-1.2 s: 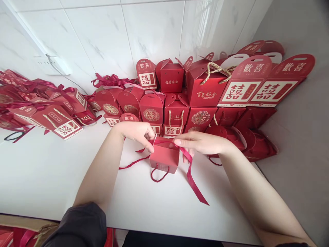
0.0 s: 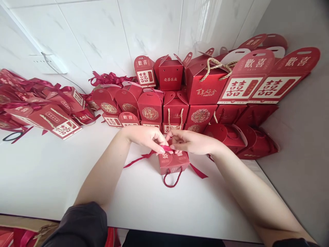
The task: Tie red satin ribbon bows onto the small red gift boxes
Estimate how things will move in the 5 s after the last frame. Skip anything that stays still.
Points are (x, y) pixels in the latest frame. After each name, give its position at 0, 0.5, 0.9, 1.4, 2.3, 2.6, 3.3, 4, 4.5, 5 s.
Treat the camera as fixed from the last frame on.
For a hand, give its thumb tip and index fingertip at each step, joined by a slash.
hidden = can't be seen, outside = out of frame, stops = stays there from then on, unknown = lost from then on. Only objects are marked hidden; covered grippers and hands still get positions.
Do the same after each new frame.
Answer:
small red gift box with cord handles: (173, 160) (173, 159) (172, 159) (168, 157) (168, 155) (169, 155) (174, 159) (180, 161) stops
red satin ribbon: (169, 150) (178, 141) (173, 117) (174, 97) (177, 99) (177, 101) (182, 103) (183, 108) (180, 122) (183, 132)
left hand: (165, 154)/(159, 157) (171, 130)/(170, 139) (168, 109)/(169, 103) (176, 79)/(175, 77) (183, 84)/(177, 80) (179, 88)/(176, 79) (170, 156)/(183, 138) (178, 159)/(182, 154) (182, 156)/(185, 155) (182, 155)/(182, 156)
right hand: (171, 147)/(168, 143) (180, 126)/(183, 126) (184, 99)/(191, 87) (183, 90)/(193, 73) (180, 98)/(179, 98) (173, 109)/(178, 117) (179, 106)/(183, 118) (180, 112)/(187, 124) (185, 114)/(185, 108) (182, 147)/(181, 146)

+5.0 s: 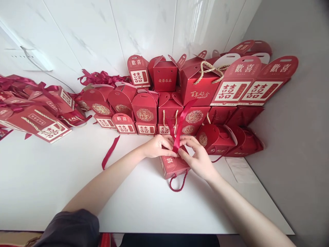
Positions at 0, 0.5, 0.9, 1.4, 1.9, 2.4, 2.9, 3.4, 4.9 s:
small red gift box with cord handles: (175, 163) (175, 161) (168, 164) (178, 158) (172, 165) (169, 170) (169, 172) (169, 169) (170, 168)
red satin ribbon: (178, 134) (181, 142) (173, 147) (165, 158) (168, 156) (173, 157) (170, 162) (170, 163) (174, 165)
left hand: (178, 157)/(177, 157) (179, 151)/(180, 154) (175, 150)/(170, 157) (176, 154)/(165, 158) (177, 159)/(171, 161) (175, 161)/(168, 165) (170, 164)/(171, 168) (169, 161)/(173, 164) (174, 165)/(176, 165)
right hand: (178, 149)/(177, 148) (185, 149)/(185, 150) (168, 159)/(162, 160) (146, 172)/(147, 179) (177, 147)/(175, 148) (177, 153)/(183, 156) (176, 166)/(183, 167) (173, 178)/(177, 177) (181, 174)/(181, 177)

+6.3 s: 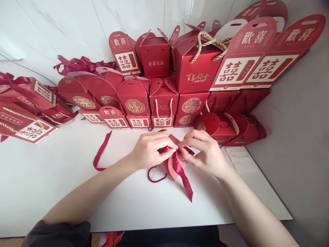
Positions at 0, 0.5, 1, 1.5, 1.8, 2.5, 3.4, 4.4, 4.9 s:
red satin ribbon: (177, 159) (177, 160) (177, 159) (177, 155) (178, 153) (181, 152) (184, 155) (182, 156) (175, 148)
left hand: (173, 148)/(175, 150) (174, 149)/(175, 151) (173, 150)/(174, 152) (173, 150)/(175, 152) (174, 150)/(175, 152) (178, 155)/(176, 154) (174, 151)/(176, 153) (174, 149)/(175, 150) (170, 150)/(163, 155)
right hand: (184, 148)/(181, 149) (186, 150)/(183, 147) (188, 150)/(182, 144) (186, 151)/(182, 142) (187, 150)/(185, 144) (201, 140)/(198, 137) (215, 136)/(207, 149) (181, 152)/(184, 159) (185, 146)/(192, 155)

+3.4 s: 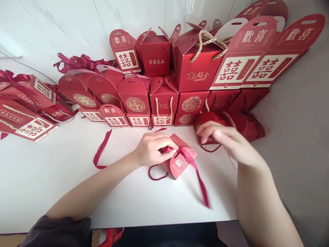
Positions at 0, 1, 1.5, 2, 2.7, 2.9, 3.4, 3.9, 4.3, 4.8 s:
small red gift box with cord handles: (178, 158) (175, 156) (173, 157) (171, 157) (173, 157) (174, 157) (176, 156) (178, 155) (178, 156) (177, 158)
red satin ribbon: (184, 153) (181, 153) (175, 146) (172, 150) (174, 151) (174, 152) (174, 150) (179, 149) (176, 151) (177, 151)
left hand: (174, 149)/(175, 150) (174, 147)/(175, 148) (170, 148)/(163, 153) (162, 153)/(153, 154) (161, 149)/(150, 154) (161, 151)/(148, 156) (166, 155)/(155, 160) (166, 153)/(160, 160) (160, 156)/(161, 158) (175, 147)/(171, 153)
right hand: (214, 134)/(207, 147) (181, 150)/(184, 157) (185, 144)/(192, 153) (187, 147)/(196, 154) (187, 152)/(195, 161) (187, 151)/(196, 159) (185, 152)/(195, 158) (187, 147)/(197, 152) (186, 147)/(196, 151) (185, 149)/(193, 155)

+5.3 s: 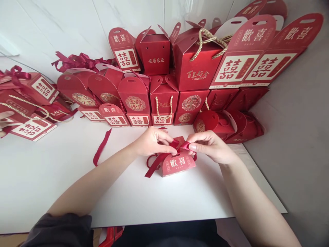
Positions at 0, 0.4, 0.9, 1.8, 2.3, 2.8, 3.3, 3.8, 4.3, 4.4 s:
red satin ribbon: (177, 148) (170, 148) (173, 151) (175, 149) (174, 148) (176, 150) (174, 150) (168, 147) (171, 146) (172, 146)
left hand: (178, 154)/(178, 150) (178, 151)/(175, 152) (170, 156)/(170, 151) (173, 145)/(159, 158) (162, 150)/(157, 162) (172, 157)/(169, 161) (176, 148)/(175, 152) (177, 153)/(173, 153) (178, 154)/(170, 148) (178, 151)/(167, 145)
right hand: (188, 148)/(185, 150) (179, 150)/(170, 148) (189, 146)/(190, 149) (183, 143)/(189, 151) (186, 145)/(194, 149) (185, 145)/(192, 150) (188, 149)/(193, 156) (177, 150)/(167, 147) (176, 143)/(176, 147) (178, 142)/(178, 148)

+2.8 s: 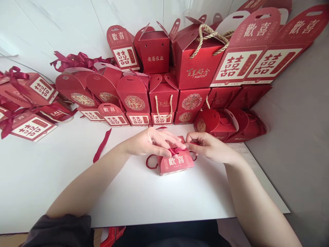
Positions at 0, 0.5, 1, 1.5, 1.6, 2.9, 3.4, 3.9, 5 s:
red satin ribbon: (176, 150) (174, 150) (168, 147) (171, 146) (171, 146) (172, 152) (174, 152) (171, 150) (171, 152)
left hand: (172, 157)/(169, 161) (176, 148)/(176, 152) (177, 154)/(174, 153) (178, 154)/(170, 148) (178, 151)/(167, 145) (170, 154)/(164, 150) (165, 146)/(170, 150) (165, 147)/(169, 148) (159, 153)/(152, 155)
right hand: (185, 145)/(192, 150) (189, 149)/(193, 156) (177, 150)/(166, 147) (176, 143)/(176, 147) (178, 142)/(178, 148) (179, 154)/(174, 149) (177, 148)/(175, 151) (173, 149)/(171, 149) (185, 148)/(188, 153)

